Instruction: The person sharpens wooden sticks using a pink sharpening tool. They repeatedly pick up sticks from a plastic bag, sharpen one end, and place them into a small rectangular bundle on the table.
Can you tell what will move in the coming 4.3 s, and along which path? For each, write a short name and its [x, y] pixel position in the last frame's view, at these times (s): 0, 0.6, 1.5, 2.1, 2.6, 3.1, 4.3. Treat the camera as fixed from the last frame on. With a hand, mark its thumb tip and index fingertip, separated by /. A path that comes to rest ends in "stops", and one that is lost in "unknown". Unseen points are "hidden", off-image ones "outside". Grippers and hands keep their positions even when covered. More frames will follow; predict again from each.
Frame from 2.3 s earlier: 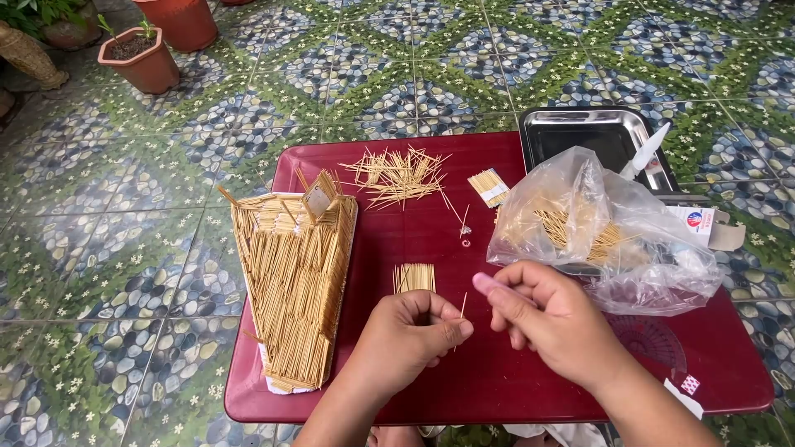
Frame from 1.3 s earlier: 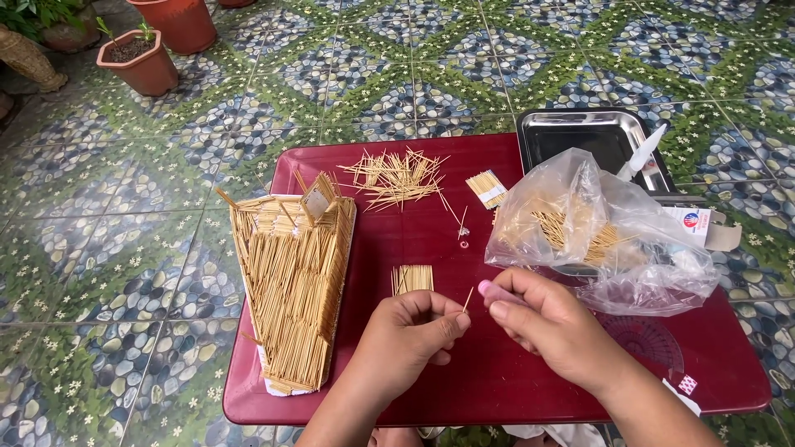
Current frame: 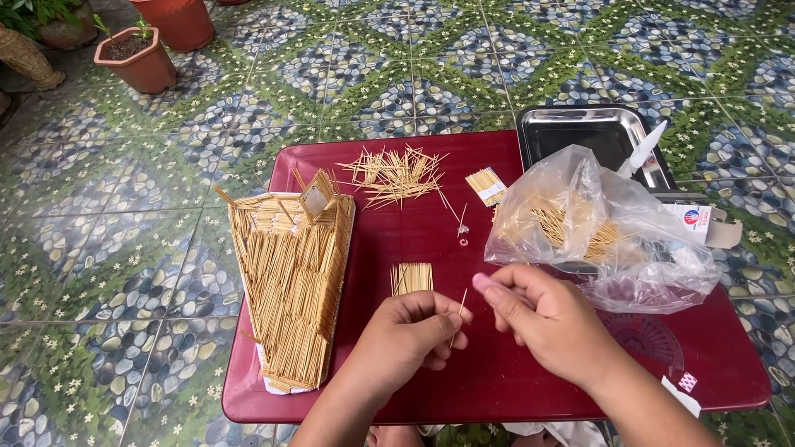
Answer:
pink sharpening tool: [488, 286] [503, 281] [501, 283] [505, 306] [522, 296] [528, 294] [508, 312]
single wooden stick: [461, 310] [448, 311] [449, 309] [453, 299] [462, 287] [466, 287] hidden
left hand: [462, 315]/[468, 322] [449, 310]/[457, 296] [448, 308]/[457, 300] [453, 295]/[449, 296] [478, 309]/[472, 296] [482, 316]/[477, 297] [445, 286]/[445, 289]
right hand: [484, 289]/[483, 308] [495, 285]/[493, 299] [494, 288]/[487, 295] [465, 332]/[479, 313] [491, 297]/[492, 298] [497, 293]/[495, 299] [476, 319]/[486, 309]

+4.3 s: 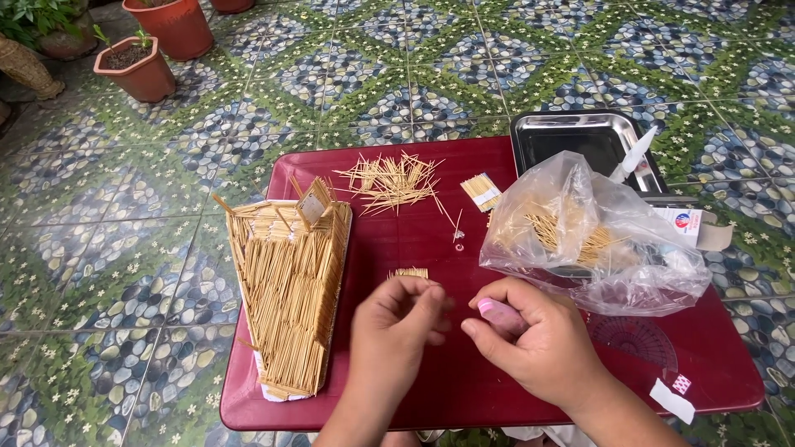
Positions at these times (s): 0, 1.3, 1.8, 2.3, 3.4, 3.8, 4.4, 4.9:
pink sharpening tool: [501, 315] [562, 279] [570, 275] [511, 306] [503, 307] [502, 308] [500, 307] [448, 320]
small rectangular bundle of sticks: [409, 273] [409, 273] [409, 273] [410, 290] stops
left hand: [438, 291]/[439, 294] [406, 298]/[395, 289] [396, 302]/[395, 284] [397, 314]/[399, 282] [414, 325]/[398, 282] [422, 323]/[401, 281] [444, 334]/[400, 278] [446, 344]/[396, 278]
right hand: [470, 323]/[479, 313] [542, 275]/[537, 279] [548, 268]/[548, 273] [497, 304]/[494, 298] [495, 309]/[489, 303] [491, 309]/[488, 304] [492, 309]/[488, 305] [451, 323]/[429, 294]

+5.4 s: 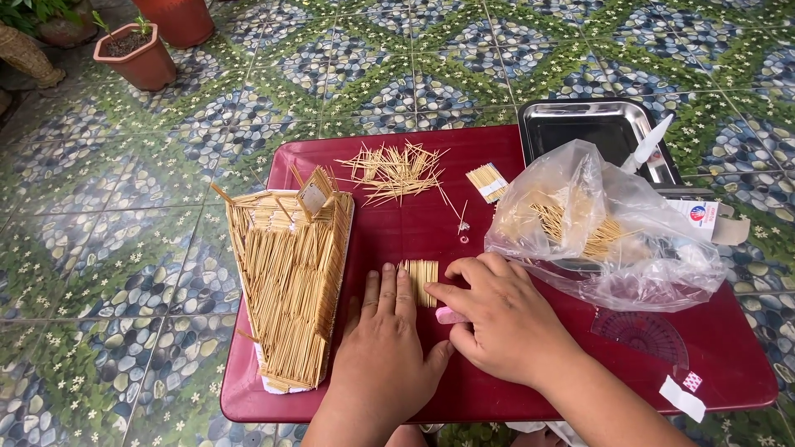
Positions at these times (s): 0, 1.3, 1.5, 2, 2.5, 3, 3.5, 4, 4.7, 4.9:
left hand: [450, 340]/[401, 271] [457, 340]/[423, 272] [457, 342]/[416, 269] [456, 331]/[401, 270] [454, 333]/[405, 269] [428, 354]/[387, 281] [435, 358]/[395, 284] [434, 357]/[406, 279] [432, 356]/[408, 278] [432, 352]/[402, 275]

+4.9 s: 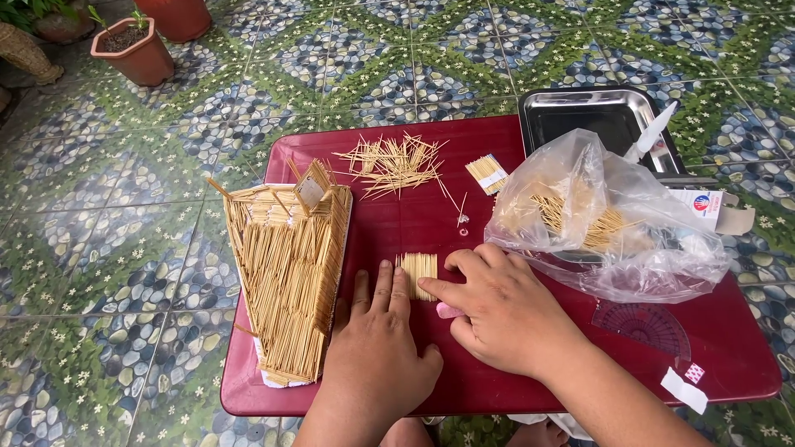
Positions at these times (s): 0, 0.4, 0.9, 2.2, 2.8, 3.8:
pink sharpening tool: [451, 310] [452, 310] [452, 310] [452, 309] [464, 289] hidden
clear plastic protractor: [642, 327] [642, 327] [642, 327] [642, 327] [642, 327] [586, 330]
left hand: [431, 345]/[400, 268] [431, 345]/[403, 266] [432, 345]/[400, 267] [431, 344]/[402, 266] [470, 294]/[464, 292] unknown
right hand: [455, 316]/[425, 283] [457, 314]/[426, 283] [459, 316]/[427, 281] [462, 316]/[428, 281] [460, 308]/[457, 259] [580, 329]/[591, 312]

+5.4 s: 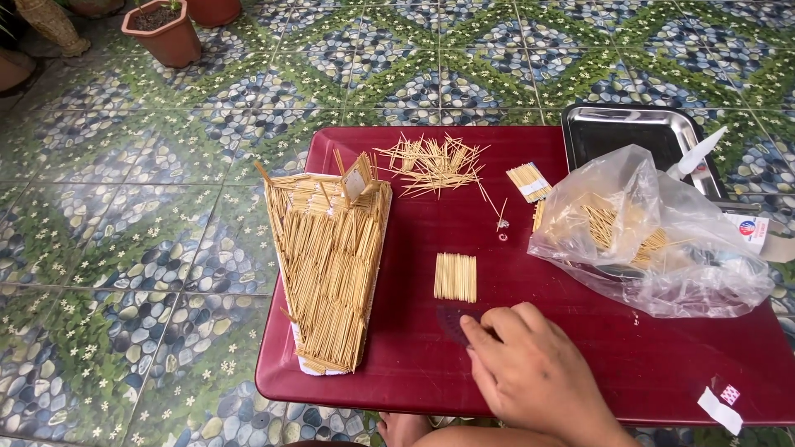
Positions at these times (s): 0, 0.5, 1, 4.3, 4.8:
right hand: [473, 350]/[464, 322] [459, 353]/[460, 338] [467, 362]/[455, 346] [479, 350]/[472, 338] [476, 350]/[469, 334]

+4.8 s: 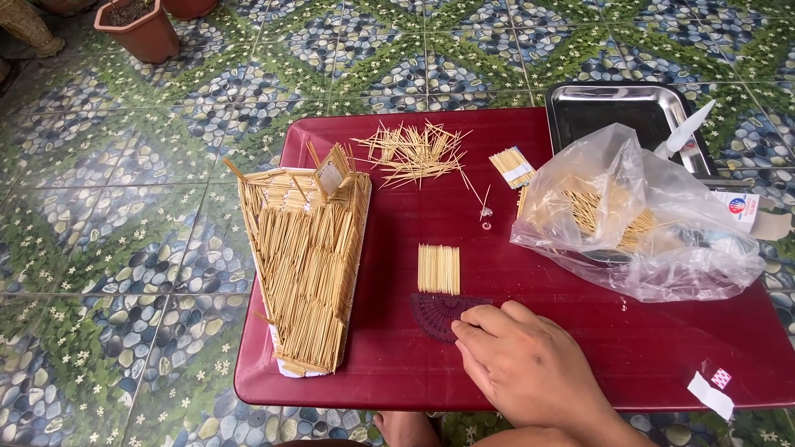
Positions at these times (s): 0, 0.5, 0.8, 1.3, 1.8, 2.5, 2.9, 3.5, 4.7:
pink sharpening tool: hidden hidden hidden hidden hidden [434, 309] [423, 299] [432, 301] [496, 311]
clear plastic protractor: [448, 315] [447, 317] [447, 317] [448, 317] [450, 316] [458, 308] [471, 344] [490, 341] hidden
right hand: [464, 344]/[457, 328] [470, 342]/[469, 344] [463, 342]/[454, 329] [463, 342]/[455, 327] [480, 353]/[462, 336] [456, 347]/[460, 321] [462, 368]/[476, 336] [476, 378]/[492, 302] [486, 352]/[493, 292]

